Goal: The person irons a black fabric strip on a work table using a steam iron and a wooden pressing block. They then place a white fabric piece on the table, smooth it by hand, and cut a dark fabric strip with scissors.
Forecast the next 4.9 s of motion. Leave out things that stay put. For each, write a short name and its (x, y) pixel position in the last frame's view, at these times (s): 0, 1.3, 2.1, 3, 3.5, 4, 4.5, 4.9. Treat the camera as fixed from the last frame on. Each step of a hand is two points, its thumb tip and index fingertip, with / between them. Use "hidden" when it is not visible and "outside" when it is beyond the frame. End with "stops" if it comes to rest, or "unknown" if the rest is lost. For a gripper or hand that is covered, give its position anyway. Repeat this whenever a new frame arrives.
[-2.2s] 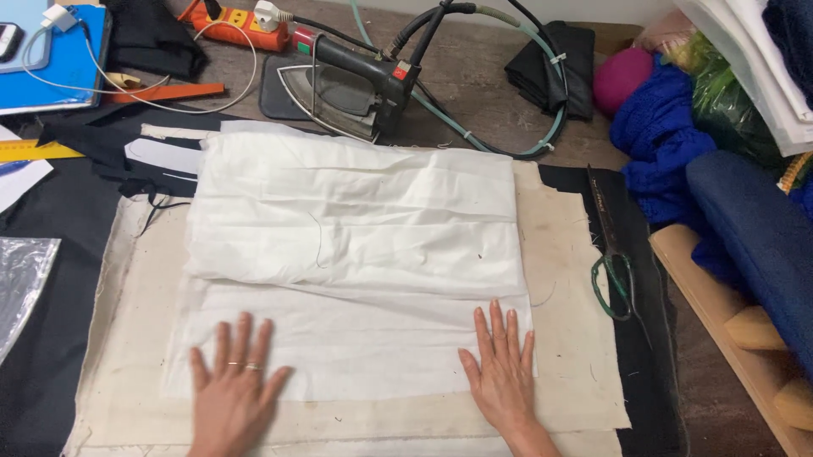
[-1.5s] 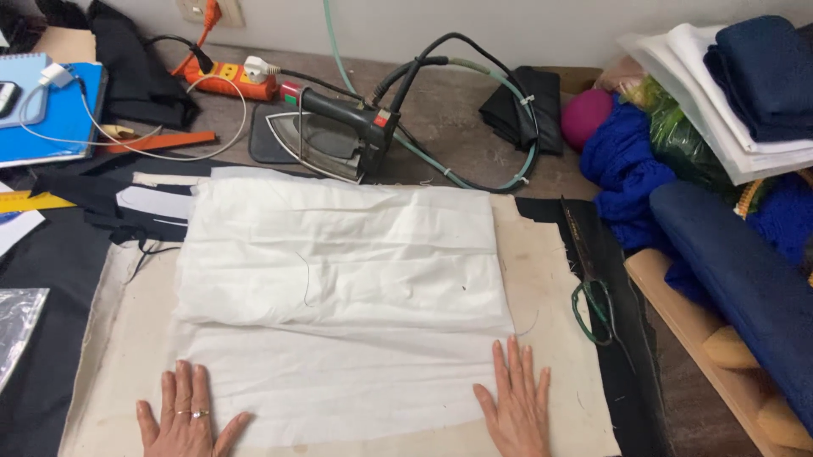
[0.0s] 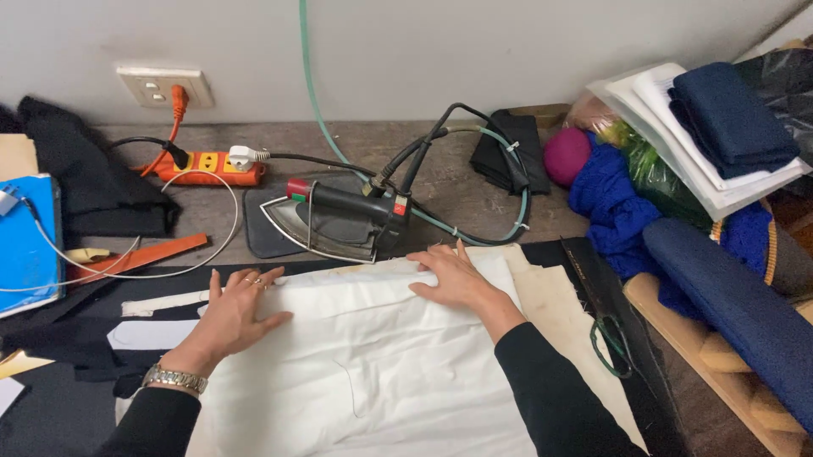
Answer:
white fabric piece: (362, 368) (402, 418) (373, 391) (385, 401) stops
dark fabric strip with white backing: (121, 371) (256, 377) (248, 323) outside outside outside outside outside
left hand: (290, 316)/(281, 270) (309, 384)/(316, 348) (234, 321)/(244, 309) outside outside outside outside outside
right hand: (414, 288)/(407, 259) (430, 369)/(426, 342) (416, 322)/(423, 289) (525, 432)/(517, 396) (556, 422)/(581, 453) (561, 441)/(565, 456) (558, 446)/outside (567, 445)/outside

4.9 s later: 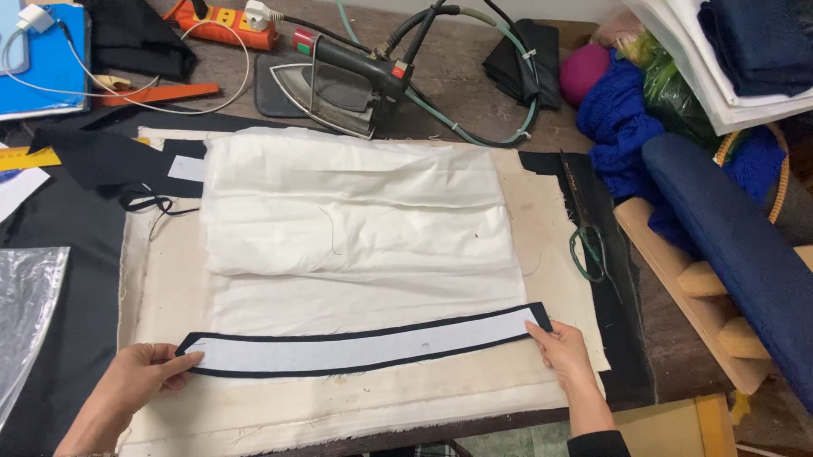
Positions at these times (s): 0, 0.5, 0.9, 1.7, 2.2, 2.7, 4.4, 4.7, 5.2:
dark fabric strip with white backing: (366, 349) (365, 350) (369, 350) (368, 351) (369, 351) (366, 352) (793, 404) (666, 330) (431, 330)
left hand: (201, 354)/(191, 369) (201, 356)/(185, 373) (202, 358)/(188, 374) (204, 358)/(191, 379) (203, 359)/(185, 378) (199, 360)/(178, 380) (463, 379)/(457, 304) outside/(582, 440) (261, 363)/(258, 382)
right hand: (527, 324)/(540, 339) (525, 321)/(545, 340) (525, 322)/(538, 339) (526, 322)/(537, 319) (526, 322)/(546, 335) (527, 323)/(544, 335) outside (708, 233)/(687, 229) (552, 295)/(558, 284)

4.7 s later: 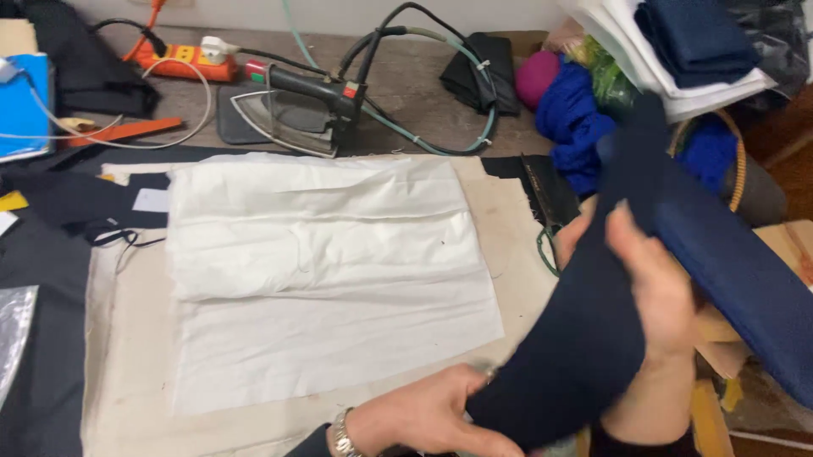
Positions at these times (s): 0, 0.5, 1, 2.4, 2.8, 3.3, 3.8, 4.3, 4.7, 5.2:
dark fabric strip with white backing: (591, 311) (392, 335) (343, 358) (350, 359) (348, 360) stops
left hand: (513, 455)/(522, 426) (224, 382)/(222, 402) (173, 388)/(163, 407) (180, 391)/(153, 414) (178, 393)/(148, 415) (178, 392)/(151, 415) stops
right hand: (624, 216)/(610, 214) (515, 292)/(522, 280) (501, 316)/(528, 328) (505, 315)/(510, 325) (502, 314)/(505, 321) (502, 313)/(505, 321) (500, 312)/(506, 324) (499, 314)/(512, 328) (498, 314)/(524, 330) (498, 314)/(526, 329)

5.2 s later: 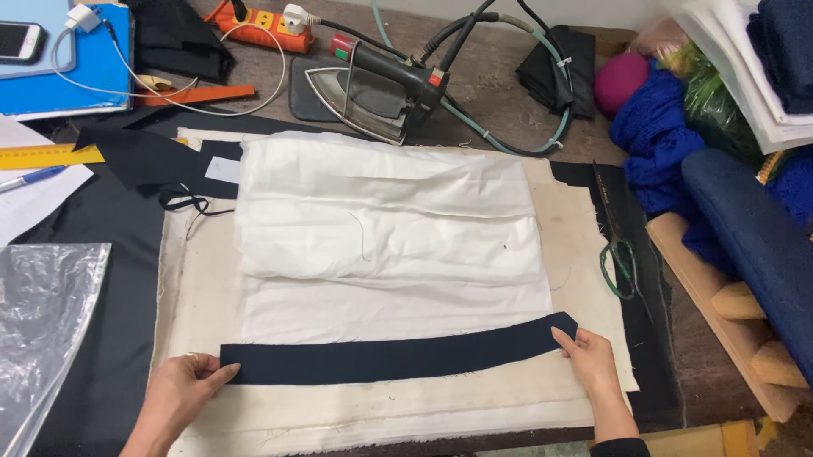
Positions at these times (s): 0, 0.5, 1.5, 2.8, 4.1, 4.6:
green-handled scissors: (614, 236) (614, 236) (633, 234) (670, 297) (631, 305) (632, 308)
left hand: (237, 366)/(215, 390) (237, 368)/(213, 368) (509, 388)/(514, 368) (577, 379)/(565, 348) stops
right hand: (554, 331)/(583, 351) (555, 331)/(571, 335) (643, 273)/(653, 248) (679, 308)/(686, 308) (633, 317)/(639, 310) (632, 321)/(644, 311)

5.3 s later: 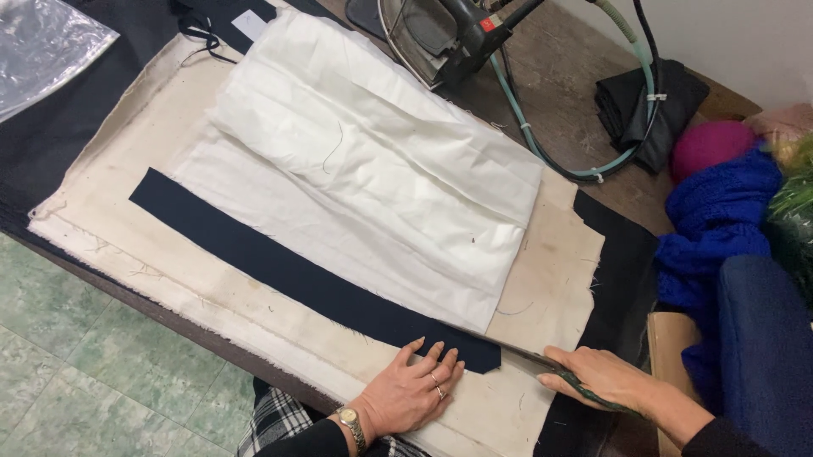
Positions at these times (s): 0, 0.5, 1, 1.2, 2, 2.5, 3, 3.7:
green-handled scissors: (544, 362) (527, 354) (507, 347) (500, 347) (475, 338) (460, 333) (445, 327) (419, 319)
right hand: (539, 380)/(561, 376) (523, 373)/(546, 369) (501, 365)/(526, 363) (496, 367)/(521, 364) (467, 354)/(497, 358) (451, 348)/(487, 355) (435, 341)/(474, 348) (407, 332)/(443, 343)

